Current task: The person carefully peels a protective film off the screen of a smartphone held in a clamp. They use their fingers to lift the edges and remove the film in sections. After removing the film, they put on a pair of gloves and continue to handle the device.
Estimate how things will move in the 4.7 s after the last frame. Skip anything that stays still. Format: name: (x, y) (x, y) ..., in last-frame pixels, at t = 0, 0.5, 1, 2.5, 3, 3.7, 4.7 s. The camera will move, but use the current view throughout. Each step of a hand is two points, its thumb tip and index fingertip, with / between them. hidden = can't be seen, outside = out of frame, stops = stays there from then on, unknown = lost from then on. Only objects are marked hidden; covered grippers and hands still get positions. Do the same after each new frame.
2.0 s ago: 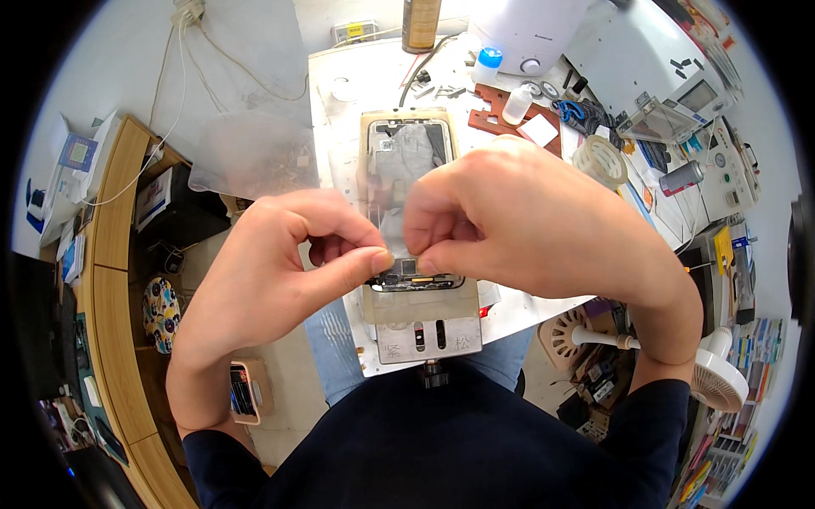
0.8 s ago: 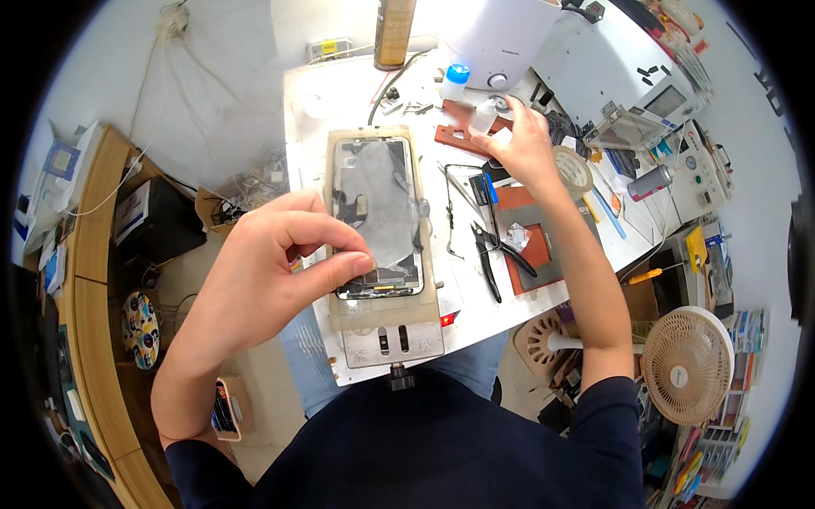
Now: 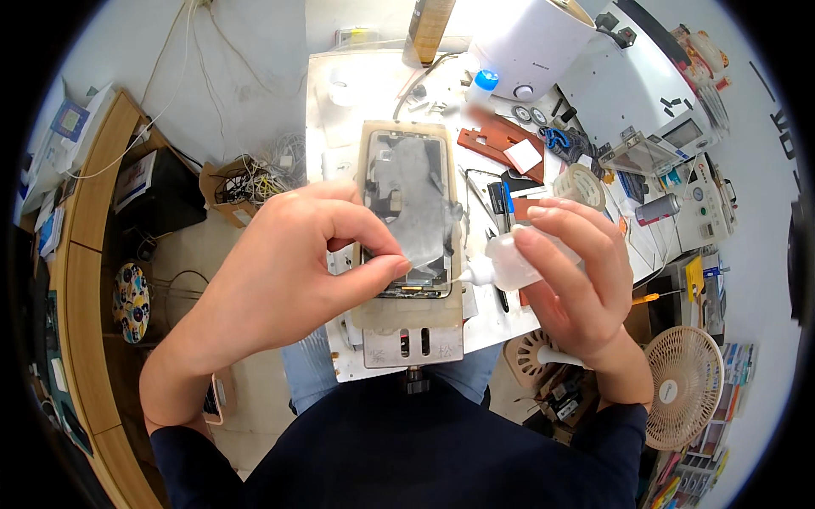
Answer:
clear plastic film sheet: (369, 165) (363, 167) (361, 167) (326, 145) (326, 151) (335, 157) (344, 158)
small translucent squeeze bottle: (516, 261) (491, 268) (496, 266) (503, 128) stops
left hand: (392, 269)/(384, 263) (394, 269)/(388, 262) (391, 269)/(386, 262) (384, 274)/(380, 264) stops
right hand: (526, 260)/(520, 227) (501, 261)/(482, 244) (507, 263)/(486, 242) (437, 272)/(429, 250) (430, 265)/(423, 257) (423, 268)/(416, 260) (426, 269)/(423, 257)

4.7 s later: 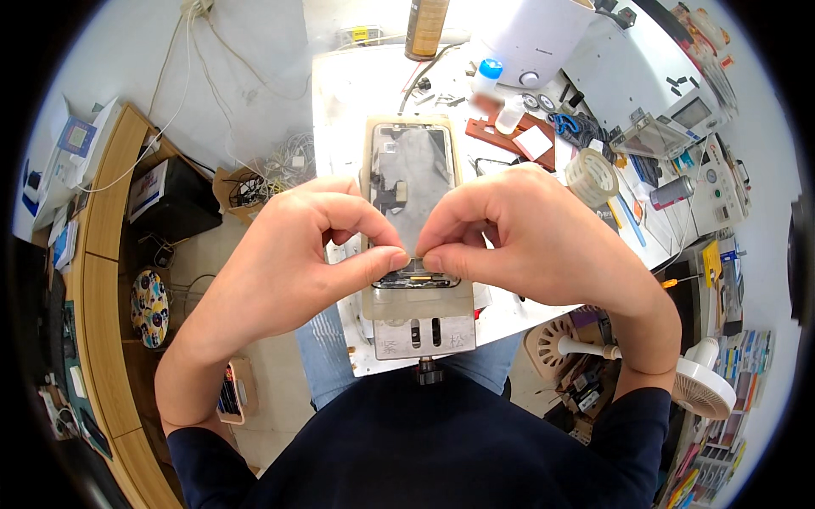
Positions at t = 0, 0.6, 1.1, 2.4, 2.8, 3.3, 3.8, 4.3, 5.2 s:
clear plastic film sheet: (350, 153) (356, 154) (360, 149) (355, 138) (360, 138) (326, 125) (334, 124) (338, 127) (341, 131)
small translucent squeeze bottle: (509, 116) (509, 116) (509, 116) (509, 116) (509, 116) (509, 116) (505, 115) (566, 129) (518, 259)
left hand: (389, 264)/(384, 253) (397, 269)/(389, 256) (408, 264)/(402, 252) (410, 262)/(405, 252) (415, 264)/(409, 251) (414, 260)/(407, 249) (410, 261)/(399, 253) (414, 261)/(399, 254) (419, 260)/(400, 257)
right hand: (437, 260)/(434, 248) (444, 262)/(443, 250) (452, 261)/(450, 249) (465, 262)/(459, 250) (473, 258)/(464, 254) (531, 126)/(543, 113) (487, 126)/(515, 104) (544, 143)/(566, 108) (540, 256)/(522, 237)

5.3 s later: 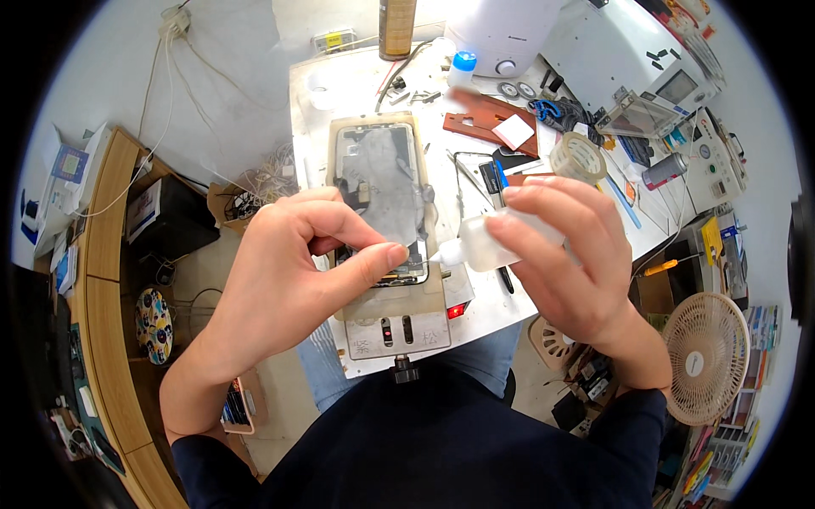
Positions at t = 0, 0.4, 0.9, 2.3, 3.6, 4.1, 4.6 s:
clear plastic film sheet: (303, 140) (290, 136) (298, 131) (297, 142) (369, 151) (507, 126) (571, 149)
small translucent squeeze bottle: (497, 241) (540, 115) (495, 104) stops
left hand: (389, 260)/(370, 256) (387, 257)/(371, 255) (394, 261)/(380, 254) (388, 265)/(374, 254) (335, 286)/(343, 246) (326, 284)/(337, 262) (329, 287)/(343, 245)
right hand: (521, 243)/(504, 211) (531, 121)/(543, 107) (492, 106)/(507, 97) (426, 254)/(426, 235) (422, 249)/(424, 232) (527, 213)/(525, 184) (557, 232)/(564, 199)

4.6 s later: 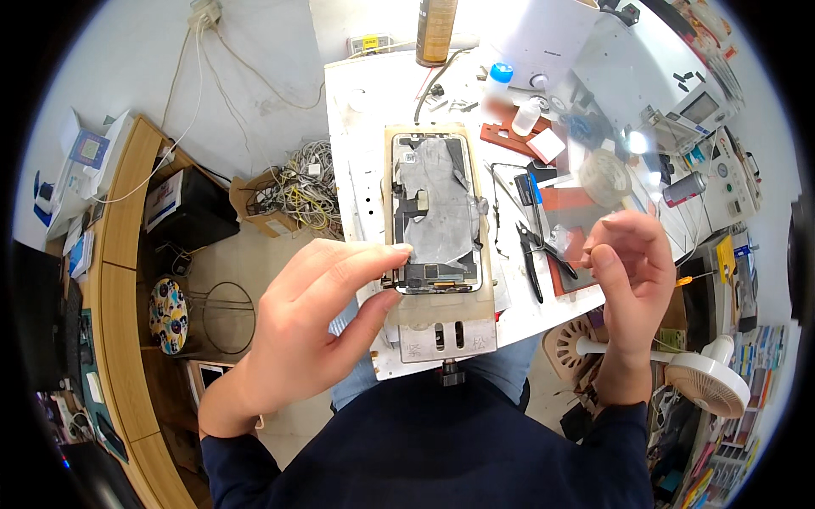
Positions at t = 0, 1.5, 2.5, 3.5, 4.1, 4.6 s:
clear plastic film sheet: (611, 172) (448, 153) (426, 161) (466, 148) hidden hidden
left hand: (378, 291)/(400, 251) (389, 288)/(387, 216) (390, 292)/(379, 207) (380, 296)/(400, 230) (377, 312)/(408, 263) (385, 319)/(409, 293)
right hand: (594, 248)/(602, 218) (468, 262)/(469, 249) (459, 258)/(457, 249) (490, 236)/(484, 202) (528, 289)/(538, 238) (470, 359)/(471, 298)

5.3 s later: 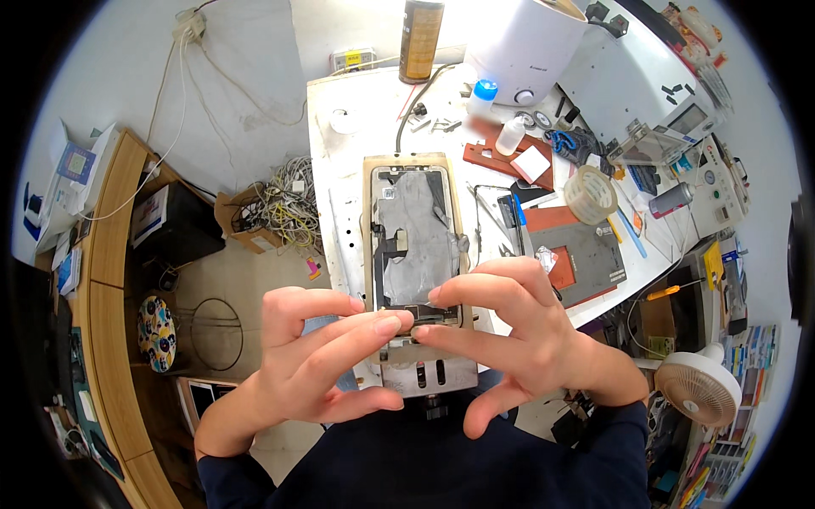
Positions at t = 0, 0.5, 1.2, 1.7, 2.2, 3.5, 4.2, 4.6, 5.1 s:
beige swivel phone clamp with black knob: (418, 282) (418, 282) (418, 282) (418, 282) (418, 282) (415, 277) (421, 278) (436, 276) (429, 247)
smartphone screen with grey backing: (414, 246) (414, 246) (414, 246) (414, 246) (414, 246) (413, 244) (415, 245) (421, 249) (398, 251)
left hand: (408, 403)/(387, 322) (376, 397)/(353, 300) (326, 384)/(314, 366) unknown
right hand: (457, 429)/(438, 329) (485, 412)/(474, 313) (533, 344)/(531, 333) (473, 339)/(495, 327) (442, 403)/(484, 384) (403, 405)/(423, 395) (408, 412)/(426, 401) (452, 392)/(475, 379) (542, 250)/(539, 229)

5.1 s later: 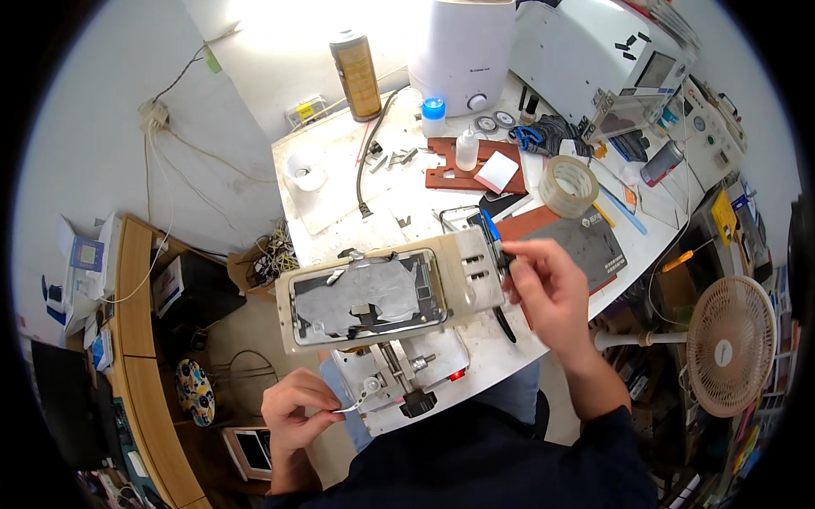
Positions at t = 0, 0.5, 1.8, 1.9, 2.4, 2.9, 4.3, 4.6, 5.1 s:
beige swivel phone clamp with black knob: (392, 291) (375, 289) (377, 297) (374, 295) (372, 284) (382, 277) (386, 270) stops
smartphone screen with grey backing: (367, 299) (370, 305) (383, 309) (380, 306) (376, 292) (388, 282) (391, 275) stops
right hand: (511, 268)/(503, 247) (404, 166)/(393, 166) (310, 186)/(305, 191) (309, 185)/(304, 190) (307, 181)/(301, 186) (310, 180)/(300, 187) (318, 176)/(306, 180) stops

